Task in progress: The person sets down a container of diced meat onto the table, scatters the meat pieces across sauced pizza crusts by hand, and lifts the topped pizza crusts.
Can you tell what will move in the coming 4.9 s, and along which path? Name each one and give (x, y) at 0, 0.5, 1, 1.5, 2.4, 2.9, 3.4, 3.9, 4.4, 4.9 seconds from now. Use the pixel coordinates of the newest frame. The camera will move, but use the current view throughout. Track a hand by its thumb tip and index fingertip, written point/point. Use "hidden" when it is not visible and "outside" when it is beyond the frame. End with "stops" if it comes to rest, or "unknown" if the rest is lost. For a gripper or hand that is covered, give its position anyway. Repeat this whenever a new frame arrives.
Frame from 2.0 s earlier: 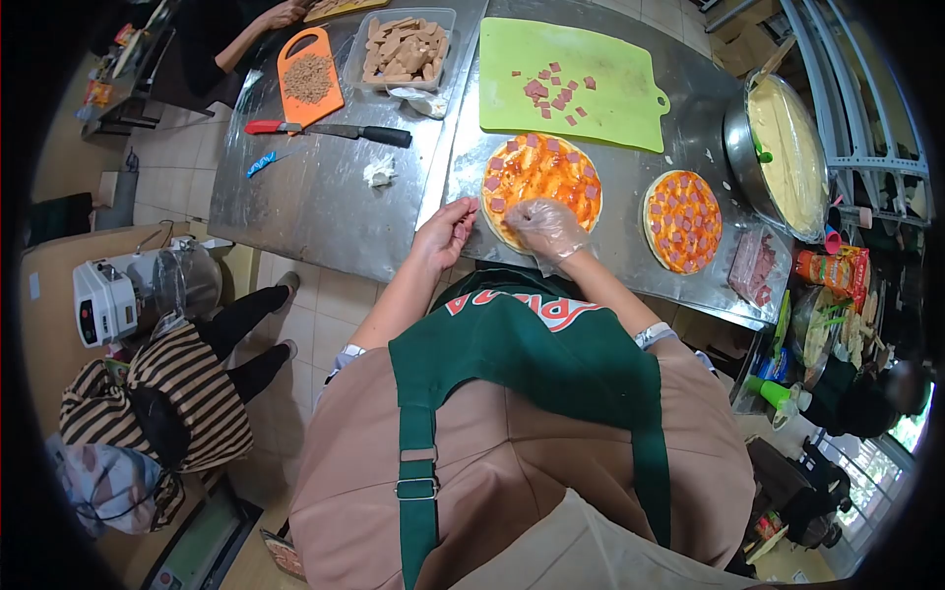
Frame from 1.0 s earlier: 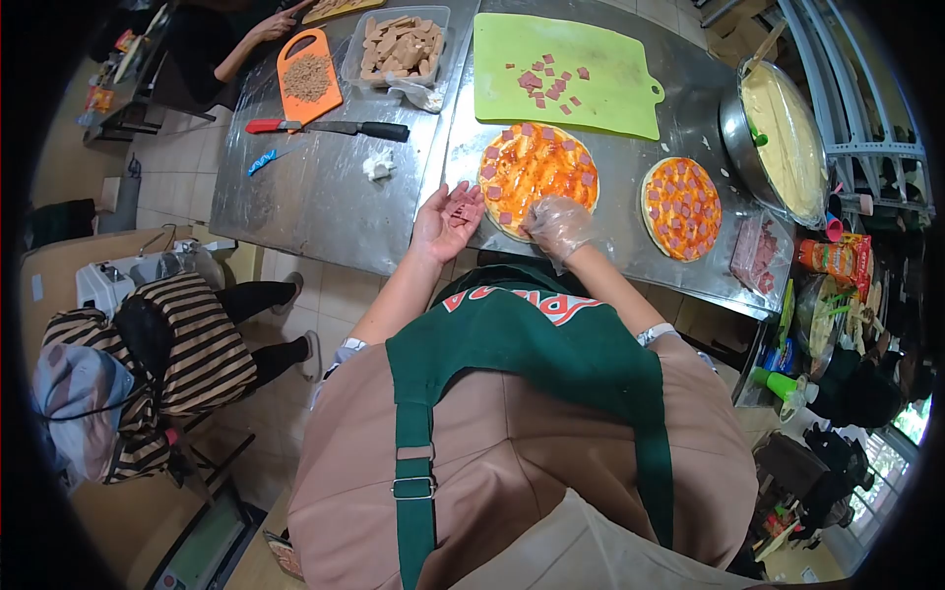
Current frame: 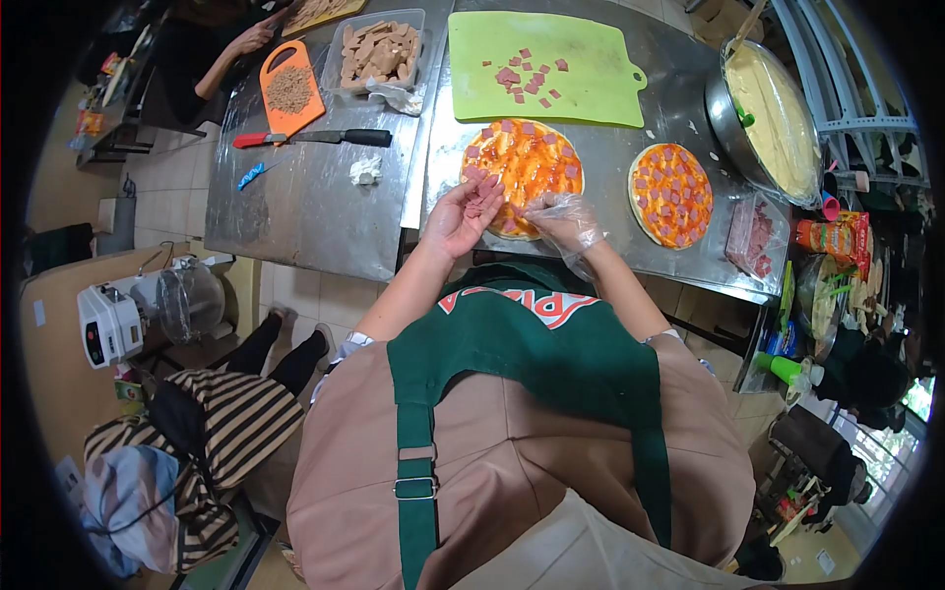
first handful of diced pink meat: (475, 206) (503, 226) (482, 217) (496, 216) (488, 204) (494, 209) (482, 213) (511, 220) (492, 201) (512, 215)
left hand: (471, 184)/(484, 176) (517, 213)/(521, 207) (494, 200)/(491, 192) (509, 203)/(505, 194) (477, 169)/(506, 182) (491, 182)/(513, 184) (489, 189)/(492, 179) (519, 202)/(522, 198) (480, 178)/(500, 181) (496, 176)/(534, 193)
right hand: (526, 215)/(531, 215) (536, 215)/(534, 213) (532, 217)/(541, 220) (540, 204)/(543, 207) (538, 203)/(537, 196) (557, 189)/(558, 190) (563, 211)/(568, 213) (544, 212)/(547, 212) (569, 202)/(578, 206) (533, 206)/(535, 200)

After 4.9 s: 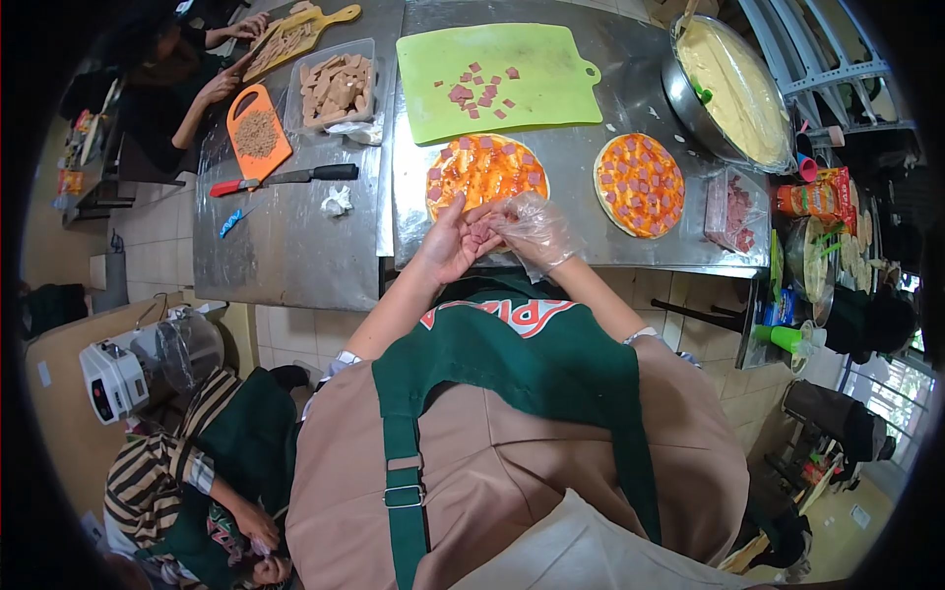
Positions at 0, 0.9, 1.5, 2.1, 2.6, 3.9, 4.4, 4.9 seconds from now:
first handful of diced pink meat: (478, 232) (440, 232) (432, 232) (452, 234) (455, 241) (474, 233) (411, 251) (398, 256)
left hand: (457, 195)/(497, 206) (432, 201)/(457, 200) (406, 197)/(446, 191) (417, 192)/(469, 193) (455, 209)/(471, 209) (482, 213)/(490, 211) (409, 221)/(412, 220) (392, 227)/(396, 225)
right hand: (496, 220)/(498, 214) (545, 184)/(541, 179) (546, 192)/(541, 182) (460, 240)/(453, 228) (472, 210)/(476, 212) (497, 209)/(491, 207) (459, 184)/(461, 177) (466, 146)/(468, 146)

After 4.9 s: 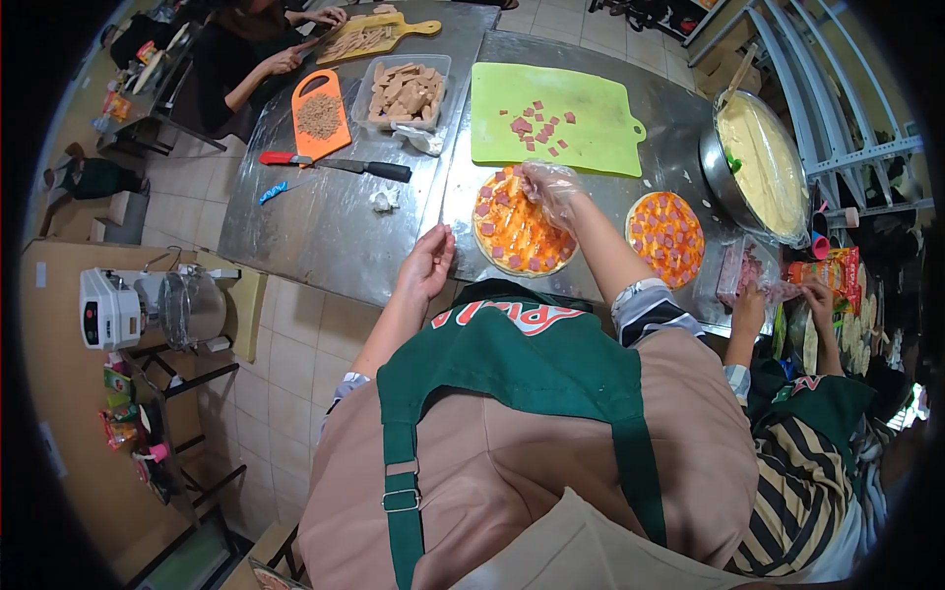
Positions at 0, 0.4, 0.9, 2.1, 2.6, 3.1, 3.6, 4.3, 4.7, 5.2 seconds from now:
first handful of diced pink meat: (439, 258) (472, 238) (477, 244) (483, 232) (468, 228) (489, 235) (478, 256) (457, 260) (454, 249) (454, 251)
left hand: (439, 229)/(443, 229) (470, 220)/(474, 217) (479, 220)/(486, 221) (474, 202)/(497, 199) (425, 194)/(464, 183) (474, 209)/(491, 203) (475, 241)/(485, 239) (459, 242)/(461, 235) (455, 234)/(454, 227) (454, 237)/(449, 231)
right hand: (522, 172)/(523, 173) (516, 197)/(512, 189) (519, 208)/(523, 208) (535, 194)/(540, 195) (507, 202)/(505, 200) (496, 231)/(497, 231) (489, 242)/(493, 246) (503, 218)/(510, 217) (526, 210)/(523, 211) (504, 233)/(509, 230)

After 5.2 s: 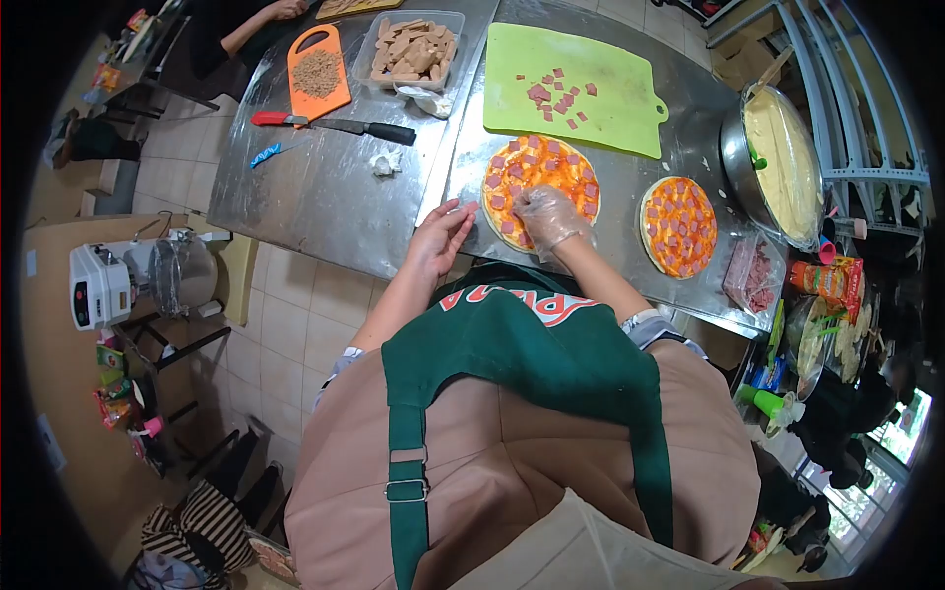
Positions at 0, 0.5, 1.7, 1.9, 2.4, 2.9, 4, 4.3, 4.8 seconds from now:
first handful of diced pink meat: (461, 224) (513, 209) hidden hidden hidden hidden hidden hidden hidden
second handful of diced pink meat: (542, 93) (542, 93) (542, 93) (542, 93) (542, 93) hidden (518, 86) (452, 175) (437, 154)
left hand: (462, 210)/(456, 202) (511, 207)/(509, 200) (516, 184)/(511, 162) (515, 167)/(506, 137) (507, 171)/(489, 140) (398, 219)/(382, 205) (422, 149)/(433, 141) (433, 142)/(456, 128) (415, 124)/(445, 113)
right hand: (516, 209)/(521, 204) (526, 209)/(528, 206) (577, 205)/(576, 208) (577, 194)/(581, 197) (580, 131)/(588, 111) (531, 104)/(534, 76) (484, 77)/(493, 89) (425, 162)/(430, 154) (417, 137)/(412, 126)

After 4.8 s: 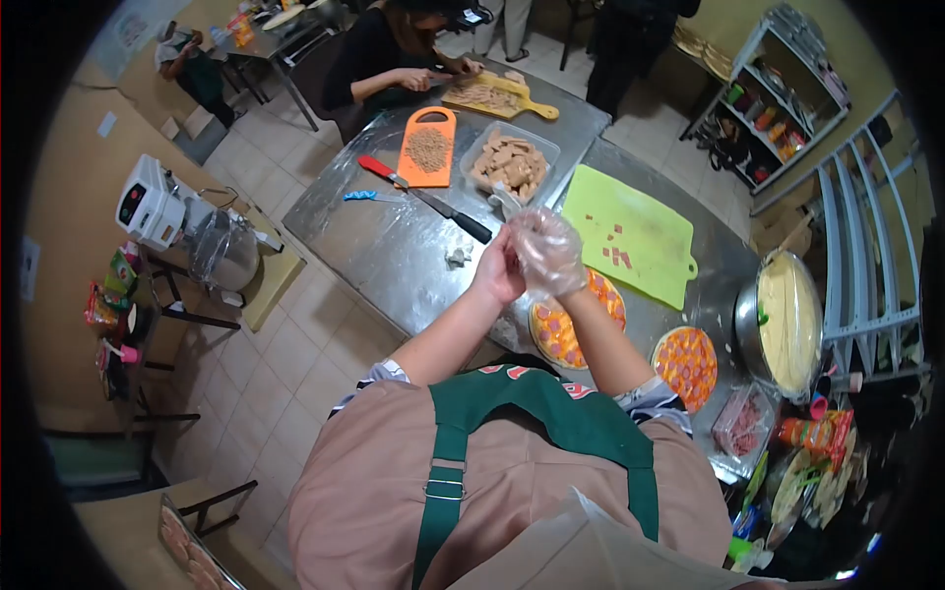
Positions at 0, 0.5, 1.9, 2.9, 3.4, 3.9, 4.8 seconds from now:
second handful of diced pink meat: (520, 255) (495, 244) hidden hidden hidden (508, 300) (555, 336)
left hand: (509, 226)/(534, 226) (473, 225)/(497, 219) (527, 265)/(526, 265) (513, 284)/(510, 287) (510, 286)/(509, 288) (516, 276)/(520, 278) (575, 320)/(574, 324)
right hand: (516, 235)/(515, 226) (556, 229)/(552, 222) (585, 278)/(588, 278) (582, 307)/(578, 283) (571, 284)/(578, 280) (602, 312)/(605, 323) (582, 322)/(583, 323)

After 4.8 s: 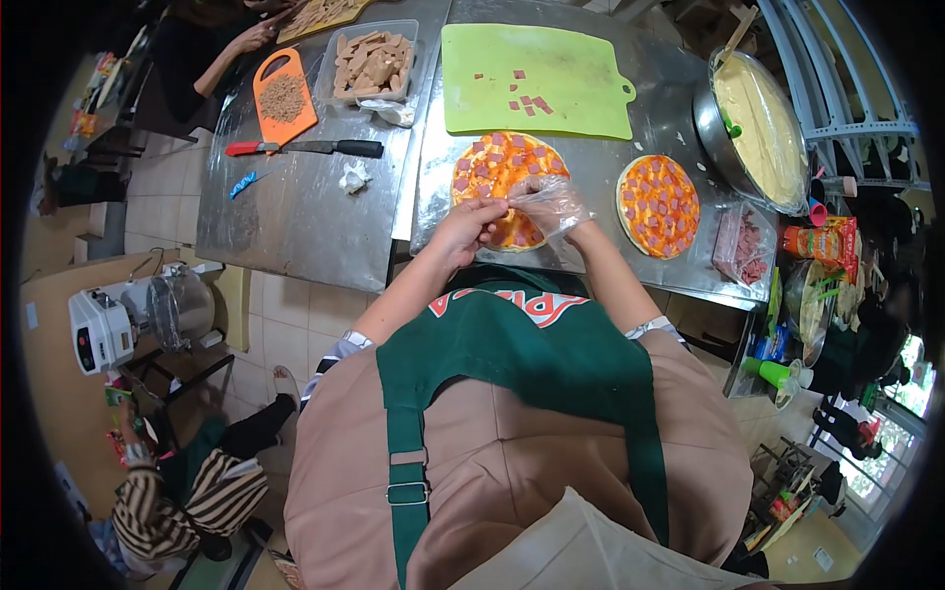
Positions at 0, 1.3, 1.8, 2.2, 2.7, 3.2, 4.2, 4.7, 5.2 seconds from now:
second handful of diced pink meat: (486, 230) (457, 222) (422, 221) (433, 219) (447, 232) (452, 235) (437, 226) (458, 231) (412, 232)
left hand: (502, 202)/(504, 206) (435, 184)/(477, 184) (390, 191)/(429, 180) (401, 189)/(441, 178) (421, 195)/(463, 190) (452, 204)/(466, 205) (442, 199)/(452, 196) (465, 205)/(470, 208) (411, 206)/(417, 207)
right hand: (510, 201)/(515, 200) (495, 186)/(499, 192) (521, 219)/(522, 215) (508, 218)/(505, 212) (446, 236)/(443, 226) (459, 200)/(454, 196) (459, 198)/(462, 194) (492, 200)/(492, 198) (511, 189)/(513, 183)

